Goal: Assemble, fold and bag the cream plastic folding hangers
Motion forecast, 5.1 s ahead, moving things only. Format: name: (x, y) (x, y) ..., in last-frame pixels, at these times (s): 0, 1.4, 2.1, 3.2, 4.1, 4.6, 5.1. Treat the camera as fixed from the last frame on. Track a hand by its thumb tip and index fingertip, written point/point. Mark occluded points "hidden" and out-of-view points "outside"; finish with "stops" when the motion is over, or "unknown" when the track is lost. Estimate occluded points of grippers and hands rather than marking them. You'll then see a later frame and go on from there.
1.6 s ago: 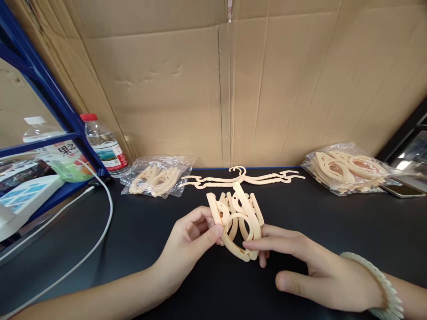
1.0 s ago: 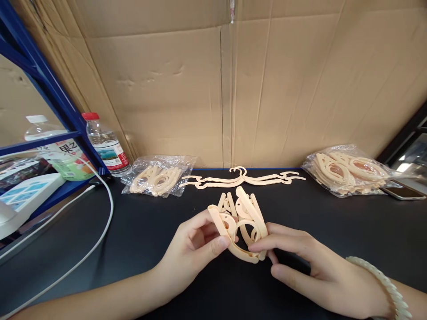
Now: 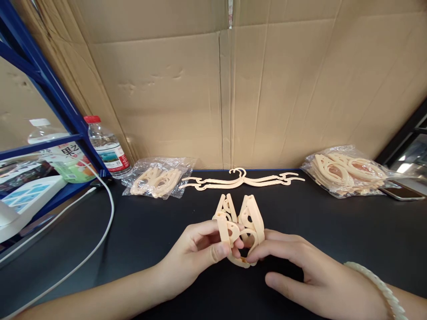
cream plastic folding hanger: (240, 236) (241, 240) (240, 252) (202, 223) (217, 212) stops
cream plastic folding hanger: (242, 182) (242, 182) (242, 182) (242, 182) (242, 182) (244, 182) (251, 161)
left hand: (234, 246)/(243, 245) (233, 236)/(232, 231) (237, 244)/(235, 239) (200, 232)/(204, 206) (209, 214)/(212, 198) (204, 204)/(207, 199) (202, 202)/(205, 198)
right hand: (271, 277)/(249, 263) (275, 271)/(251, 252) (277, 288)/(248, 262) (278, 206)/(272, 207) (285, 188)/(276, 178) (285, 187)/(283, 187) (292, 179)/(292, 178)

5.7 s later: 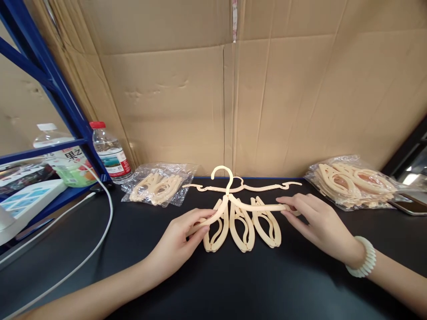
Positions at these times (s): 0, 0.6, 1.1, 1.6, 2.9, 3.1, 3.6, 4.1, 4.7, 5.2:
cream plastic folding hanger: (217, 228) (217, 228) (217, 228) (217, 228) (217, 228) (217, 228) (217, 228) (217, 228) (218, 225) (234, 221)
cream plastic folding hanger: (228, 197) (230, 193) (241, 210) (241, 206) (243, 274) (242, 270) (241, 282) (191, 220) (194, 221) (209, 210)
cream plastic folding hanger: (242, 226) (242, 226) (242, 226) (242, 226) (242, 226) (242, 226) (242, 226) (242, 226) (242, 225) (254, 217)
cream plastic folding hanger: (266, 223) (266, 223) (266, 223) (266, 223) (266, 223) (266, 223) (266, 223) (266, 223) (263, 215) (274, 209)
left hand: (208, 223)/(215, 210) (206, 219)/(208, 216) (210, 227)/(214, 224) (204, 215)/(199, 203) (236, 259)/(238, 253) (233, 251)/(231, 245) (237, 255)/(236, 247) (194, 202)/(187, 200) (217, 268)/(216, 228) (227, 274)/(235, 234)
right hand: (285, 210)/(278, 203) (307, 206)/(282, 198) (285, 220)/(276, 214) (288, 213)/(279, 206) outside/(250, 272) (283, 311)/(252, 263) outside/(253, 269) (278, 230)/(266, 225) (269, 272)/(248, 240) (273, 261)/(255, 226)

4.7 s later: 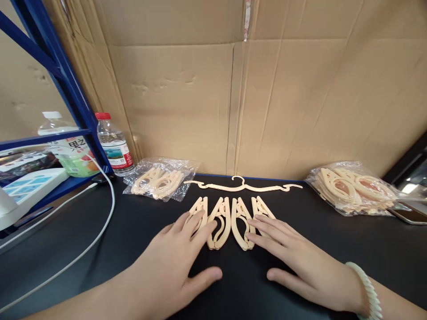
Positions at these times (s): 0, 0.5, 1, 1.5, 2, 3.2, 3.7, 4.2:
cream plastic folding hanger: (219, 222) (234, 219) (240, 220) stops
cream plastic folding hanger: (197, 216) (212, 207) (216, 207) stops
cream plastic folding hanger: (243, 187) (243, 187) (243, 187) (250, 186) (258, 170) (238, 192) (238, 190) (227, 180)
cream plastic folding hanger: (242, 223) (255, 215) (260, 214) stops
cream plastic folding hanger: (264, 214) (275, 209) (288, 216) stops
left hand: (216, 263)/(217, 225) (225, 270)/(234, 232) (222, 253)/(237, 229) (220, 253)/(237, 234) (214, 236)/(225, 213) (208, 215)/(212, 203) (207, 215)/(211, 206) (201, 209)/(202, 205)
right hand: (267, 271)/(247, 238) (271, 260)/(255, 225) (292, 195)/(282, 184) (289, 195)/(287, 197) (300, 186)/(302, 189) (318, 199)/(294, 191) (322, 206)/(299, 202) (296, 207)/(301, 214)

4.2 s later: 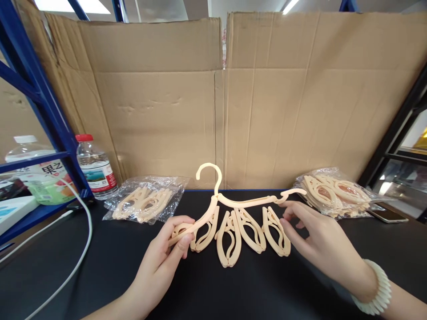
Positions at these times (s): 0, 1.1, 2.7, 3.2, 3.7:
cream plastic folding hanger: (216, 197) (238, 271) (232, 273) (230, 277) (181, 237)
left hand: (190, 232)/(192, 227) (201, 236)/(200, 247) (220, 258)/(225, 271) (225, 263)/(234, 264) (185, 214)/(185, 203)
right hand: (284, 220)/(290, 226) (279, 225)/(276, 227) unknown

